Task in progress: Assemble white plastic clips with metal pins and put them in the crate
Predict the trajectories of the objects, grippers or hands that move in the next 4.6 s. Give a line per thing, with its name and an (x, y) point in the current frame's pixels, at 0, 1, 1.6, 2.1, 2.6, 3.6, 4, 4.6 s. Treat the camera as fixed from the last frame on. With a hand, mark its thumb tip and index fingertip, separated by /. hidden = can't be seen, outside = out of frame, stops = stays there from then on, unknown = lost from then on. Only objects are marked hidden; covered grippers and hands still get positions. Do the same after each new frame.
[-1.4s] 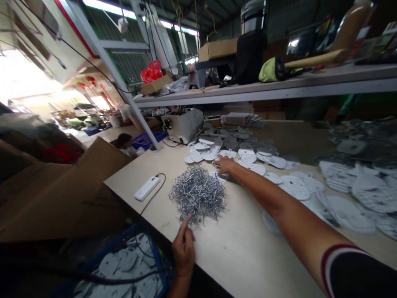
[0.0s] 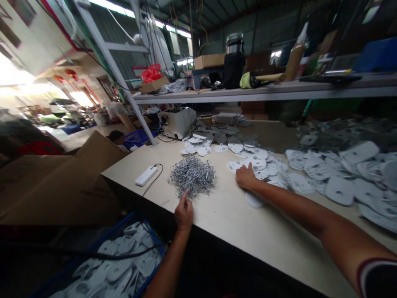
white ribbed plastic clip half: hidden (289, 200) (289, 200) (289, 200) (265, 196) (271, 247) (251, 275) (244, 283)
white plastic clip half with hinge tabs: hidden (376, 214) (339, 224) (333, 233) (333, 233) (333, 233) (333, 233) (317, 234)
white oval plastic clip half: (234, 166) (240, 172) stops
right hand: (234, 180)/(237, 174) (395, 211)/outside (324, 209)/(341, 197) (271, 213)/(269, 203) (274, 204)/(269, 198) (281, 252)/(281, 241) (272, 278)/(265, 261) (322, 241)/(320, 229)

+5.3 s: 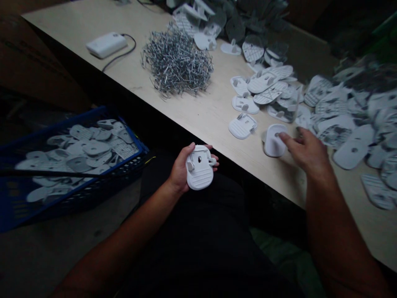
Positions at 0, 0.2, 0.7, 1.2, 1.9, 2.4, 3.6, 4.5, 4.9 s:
white ribbed plastic clip half: (199, 167) (198, 166) (189, 159) (186, 156) (185, 156) (174, 152) (143, 116) (177, 97) (188, 89)
white plastic clip half with hinge tabs: (275, 140) (270, 136) (255, 144) (220, 158) (220, 157) (206, 157) (186, 129) (186, 87) (194, 81)
left hand: (195, 142)/(212, 147) (197, 141)/(213, 145) (190, 137)/(206, 137) (189, 138)/(202, 134) (190, 138)/(203, 133) (186, 134)/(203, 132) (191, 136)/(192, 122) (192, 114)/(188, 109) (196, 115)/(189, 109)
right hand: (278, 136)/(292, 130) (255, 147)/(277, 126) (249, 153)/(253, 131) (220, 171)/(222, 141) (215, 175)/(224, 138) (204, 183)/(221, 139) (209, 163)/(206, 118) (205, 79)/(202, 80) (207, 57)/(209, 63)

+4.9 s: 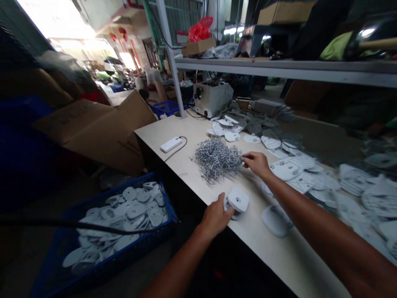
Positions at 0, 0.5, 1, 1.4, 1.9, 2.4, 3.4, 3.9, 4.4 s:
metal spring pin: hidden hidden (239, 157) (239, 151) (262, 193) (253, 220) stops
metal spring pin: hidden hidden hidden hidden hidden (243, 224) (236, 219) (241, 219) (239, 216)
left hand: (232, 206)/(225, 194) (231, 206)/(224, 194) (225, 215)/(223, 204) (221, 219)/(219, 208) (243, 210)/(241, 195) (252, 235)/(254, 244) (241, 224)/(240, 229) (242, 221)/(242, 224) (241, 219)/(238, 214)
right hand: (239, 156)/(240, 158) (239, 156)/(238, 155) (237, 153)/(239, 153) (239, 149)/(238, 148) (267, 189)/(267, 188) (257, 221)/(257, 222) (251, 225)/(250, 224) (251, 221)/(251, 220) (250, 217)/(251, 219)

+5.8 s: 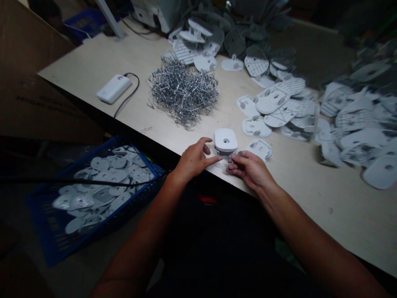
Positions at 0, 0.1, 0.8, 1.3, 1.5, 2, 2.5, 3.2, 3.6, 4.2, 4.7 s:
white ribbed plastic clip half: (225, 150) (225, 150) (229, 150) (229, 150) (227, 150) (211, 171) (199, 168) (179, 166) hidden hidden hidden
white plastic clip half with hinge tabs: (226, 139) (226, 139) (230, 141) (230, 144) (229, 144) (213, 160) (202, 158) (179, 157) hidden hidden hidden
left hand: (221, 159)/(214, 142) (220, 159)/(216, 135) (220, 150)/(226, 142) (220, 151)/(225, 143) (221, 151)/(225, 143) (192, 173)/(203, 163) (190, 176)/(194, 157) (156, 173)/(173, 161) (108, 178)/(137, 159) (169, 181)/(182, 176) (176, 186)/(185, 183)
right hand: (230, 156)/(237, 156) (231, 156)/(238, 156) (239, 152)/(246, 146) (237, 148)/(234, 140) (239, 148)/(234, 140) (219, 166)/(216, 155) unknown

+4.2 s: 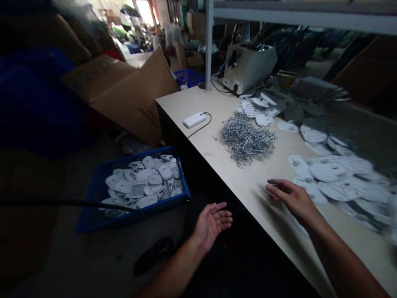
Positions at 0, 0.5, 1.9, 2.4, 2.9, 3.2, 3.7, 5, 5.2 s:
white ribbed plastic clip half: (302, 223) (302, 223) (302, 223) (302, 223) (302, 223) (305, 200) (306, 223) (301, 215) (301, 215)
metal spring pin: hidden (252, 167) (255, 170) (255, 170) (261, 162) hidden hidden hidden hidden
left hand: (214, 204)/(225, 204) (219, 212)/(226, 213) (203, 222)/(209, 222) (201, 223)/(206, 223) (197, 235)/(201, 232) (212, 243)/(215, 238) (227, 261)/(228, 253) (253, 256)/(247, 249) (258, 249)/(251, 243)
right hand: (266, 186)/(266, 183) (251, 167)/(254, 171) (257, 169)/(259, 173) (254, 171)/(256, 174) (258, 164)/(258, 164) (289, 198)/(294, 187) (306, 225)/(310, 216) outside outside

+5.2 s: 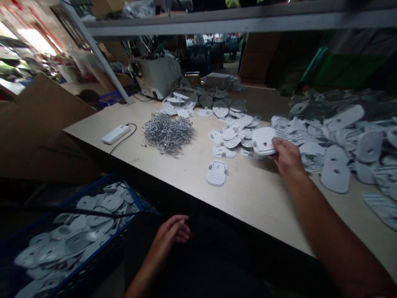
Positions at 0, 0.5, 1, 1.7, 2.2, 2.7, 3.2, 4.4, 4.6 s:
white ribbed plastic clip half: (264, 141) (216, 219) (197, 208) (208, 177) (181, 202) (168, 203) (162, 209) (153, 212) (152, 207)
white plastic clip half with hinge tabs: hidden (272, 161) (279, 158) (251, 163) (228, 178) (171, 199) (161, 203) (140, 208) (140, 200)
left hand: (186, 219)/(189, 218) (203, 192)/(228, 210) (192, 194)/(212, 192) (203, 165)/(217, 168) (171, 191)/(191, 179) (160, 194)/(171, 180) (159, 199)/(168, 181) (153, 200)/(160, 184) (153, 197)/(158, 180)
right hand: (270, 139)/(267, 141) (218, 215)/(206, 205) (274, 171)/(274, 148) (250, 166)/(252, 152) (229, 191)/(231, 165) (185, 208)/(188, 182) (175, 227)/(181, 185) (166, 233)/(169, 186) (166, 227)/(166, 182)

